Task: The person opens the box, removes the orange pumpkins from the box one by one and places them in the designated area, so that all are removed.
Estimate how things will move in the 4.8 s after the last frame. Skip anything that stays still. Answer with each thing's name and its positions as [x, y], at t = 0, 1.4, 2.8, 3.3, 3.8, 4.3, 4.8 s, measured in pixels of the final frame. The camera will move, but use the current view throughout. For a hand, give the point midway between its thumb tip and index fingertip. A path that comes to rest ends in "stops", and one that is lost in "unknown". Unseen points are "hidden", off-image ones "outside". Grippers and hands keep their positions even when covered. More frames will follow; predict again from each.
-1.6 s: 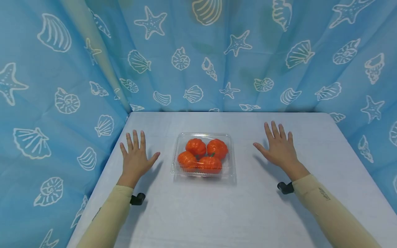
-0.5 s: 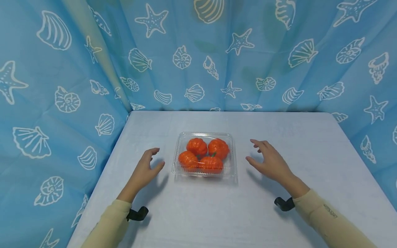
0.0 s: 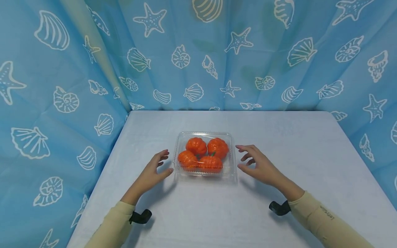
right hand: [238, 155] [228, 163] stops

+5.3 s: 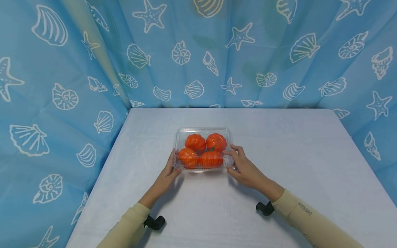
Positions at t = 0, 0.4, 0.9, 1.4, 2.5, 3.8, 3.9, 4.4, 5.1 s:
right hand: [227, 158] [230, 158] [229, 160] [229, 162] [232, 156] [232, 136] [232, 134] [232, 123] [232, 113]

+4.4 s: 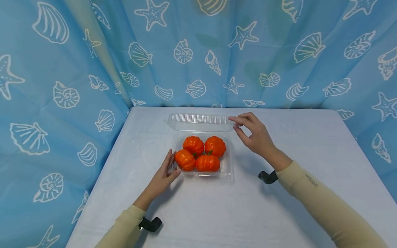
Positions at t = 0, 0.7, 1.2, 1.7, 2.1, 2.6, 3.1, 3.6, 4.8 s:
right hand: [234, 123] [234, 113] [233, 107] [233, 105] [233, 106] [231, 115] [230, 119] [230, 124] [232, 125]

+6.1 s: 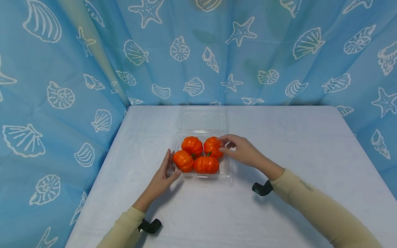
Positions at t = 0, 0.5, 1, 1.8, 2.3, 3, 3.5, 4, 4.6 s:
small orange pumpkin: [207, 165] [207, 165] [206, 165] [205, 165] [204, 165] [205, 164] [207, 159] [209, 155] [217, 147]
right hand: [221, 145] [214, 157] [211, 162] [211, 163] [209, 161] [210, 162] [212, 161] [215, 157] [223, 149]

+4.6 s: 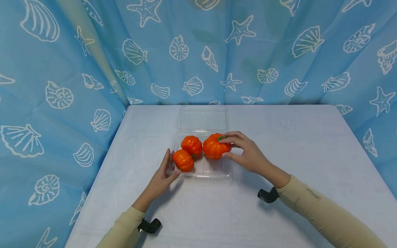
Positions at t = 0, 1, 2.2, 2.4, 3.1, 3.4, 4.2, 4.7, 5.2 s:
small orange pumpkin: [216, 146] [241, 135] [246, 140] stops
right hand: [222, 148] [245, 139] [251, 143] [251, 143] [253, 144] [253, 143] [250, 139] [238, 139] [225, 141]

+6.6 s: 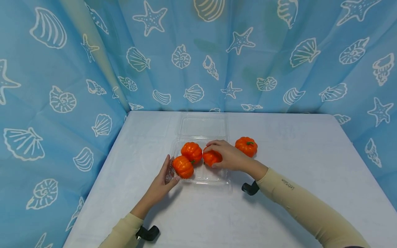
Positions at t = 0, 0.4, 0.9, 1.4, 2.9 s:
small orange pumpkin: [213, 156] [211, 163] [212, 162] [211, 166] [214, 165]

